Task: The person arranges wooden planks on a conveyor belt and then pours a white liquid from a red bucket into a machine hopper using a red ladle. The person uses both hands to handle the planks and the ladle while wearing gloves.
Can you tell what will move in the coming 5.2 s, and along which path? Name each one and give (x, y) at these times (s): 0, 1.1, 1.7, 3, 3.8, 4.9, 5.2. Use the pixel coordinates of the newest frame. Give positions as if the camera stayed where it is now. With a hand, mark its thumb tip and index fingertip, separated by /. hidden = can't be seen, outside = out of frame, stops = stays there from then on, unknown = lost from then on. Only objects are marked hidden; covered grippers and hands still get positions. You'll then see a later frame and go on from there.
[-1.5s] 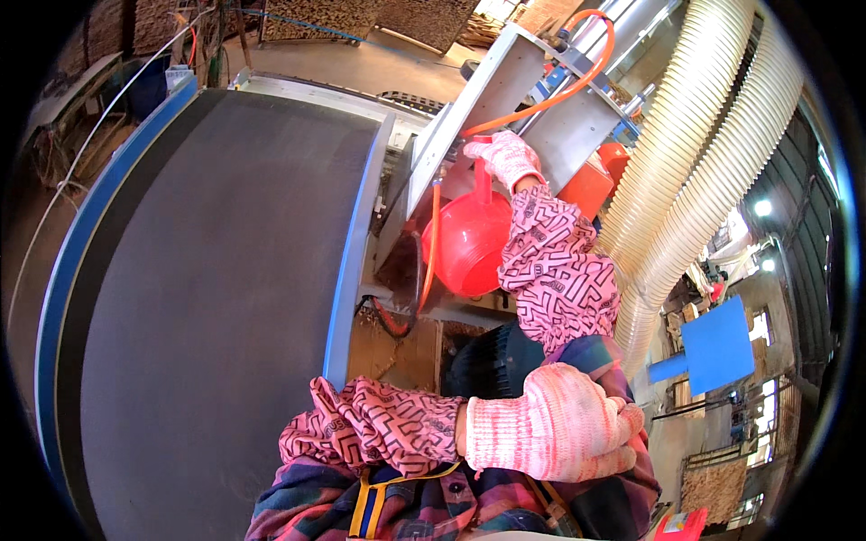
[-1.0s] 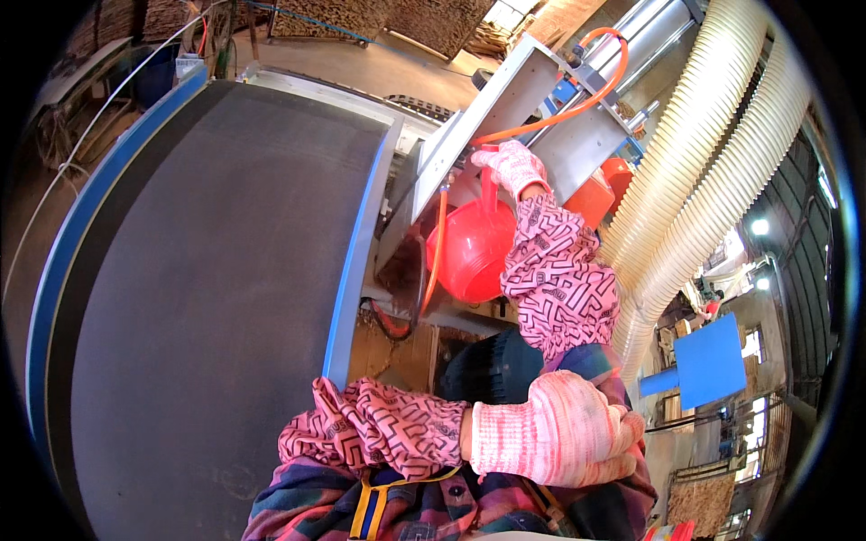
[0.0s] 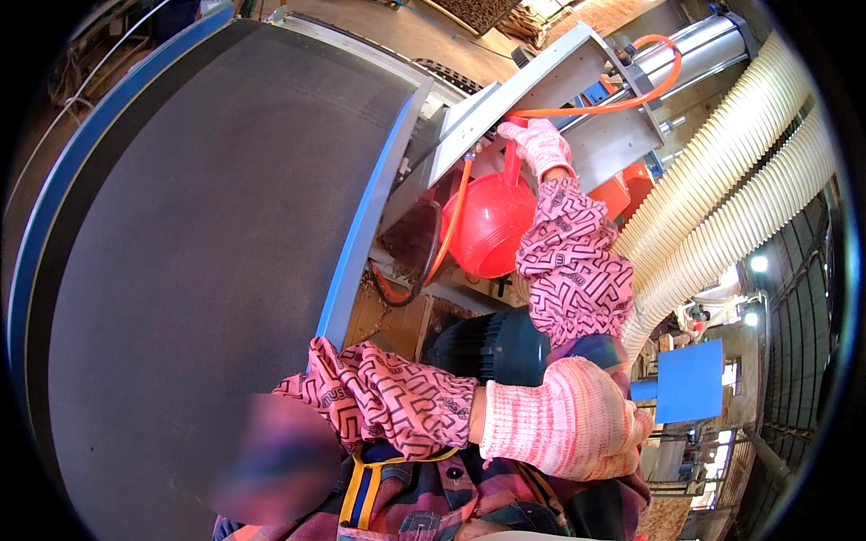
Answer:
red plastic ladle: (490, 219) (489, 217) (493, 218) (470, 190) (469, 182) (464, 197) (471, 207)
left hand: (611, 459)/(621, 427) (631, 456)/(635, 430) (632, 456)/(635, 433) (628, 447)/(644, 413) (586, 444)/(616, 411) (601, 440)/(610, 413) (614, 442)/(615, 420)
right hand: (502, 126)/(521, 137) (506, 120)/(525, 126) (507, 120)/(529, 126) (505, 119)/(507, 124) (496, 128)/(496, 127) (490, 121)/(491, 121) (496, 124)/(505, 134)

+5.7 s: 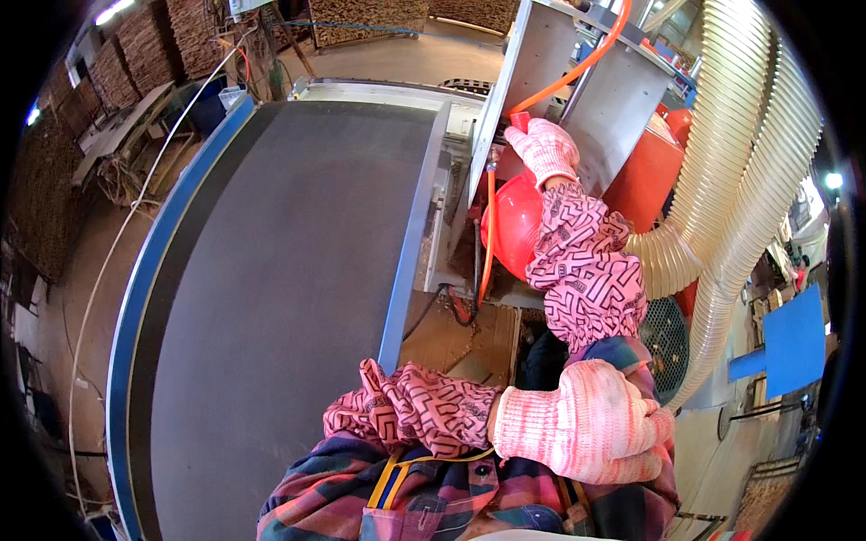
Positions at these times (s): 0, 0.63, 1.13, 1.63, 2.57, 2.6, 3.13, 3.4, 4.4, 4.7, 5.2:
left hand: (634, 470)/(641, 448) (623, 474)/(628, 464) (625, 470)/(641, 453) (634, 474)/(642, 444) (621, 470)/(634, 462) (622, 470)/(635, 463) (627, 465)/(646, 460) (632, 469)/(641, 454) (628, 456)/(640, 451) (627, 467)/(631, 461) (636, 471)/(637, 451)

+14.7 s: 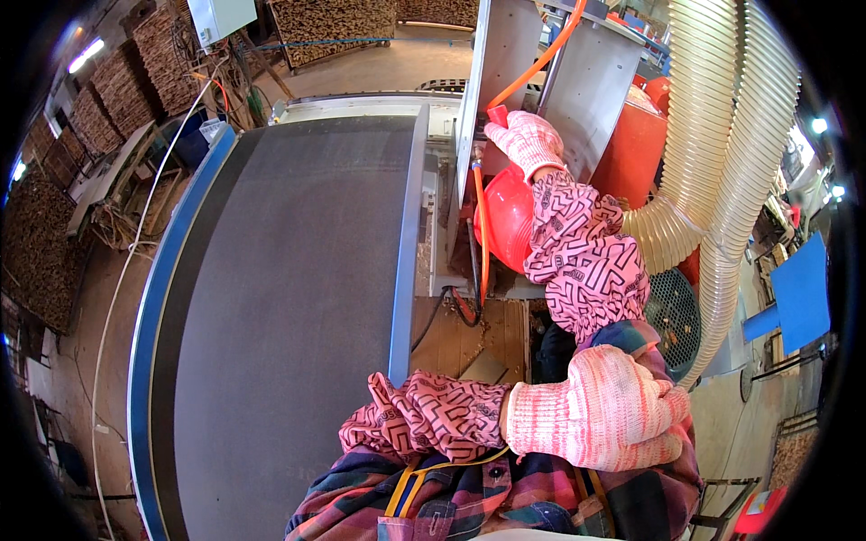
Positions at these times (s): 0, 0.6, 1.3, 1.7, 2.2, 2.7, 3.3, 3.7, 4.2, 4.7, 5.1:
red plastic ladle: (509, 215) (508, 215) hidden hidden (507, 214) (507, 215) (509, 214) (516, 215) (531, 215) (525, 215) (517, 217)
left hand: (645, 449)/(658, 447) (651, 441)/(658, 434) (655, 453)/(654, 440) (654, 450)/(657, 427) (658, 457)/(659, 420) (657, 453)/(660, 420) (652, 441)/(657, 425) (666, 446)/(663, 418) (676, 451)/(676, 432) (677, 448)/(681, 431) (670, 437)/(665, 415)

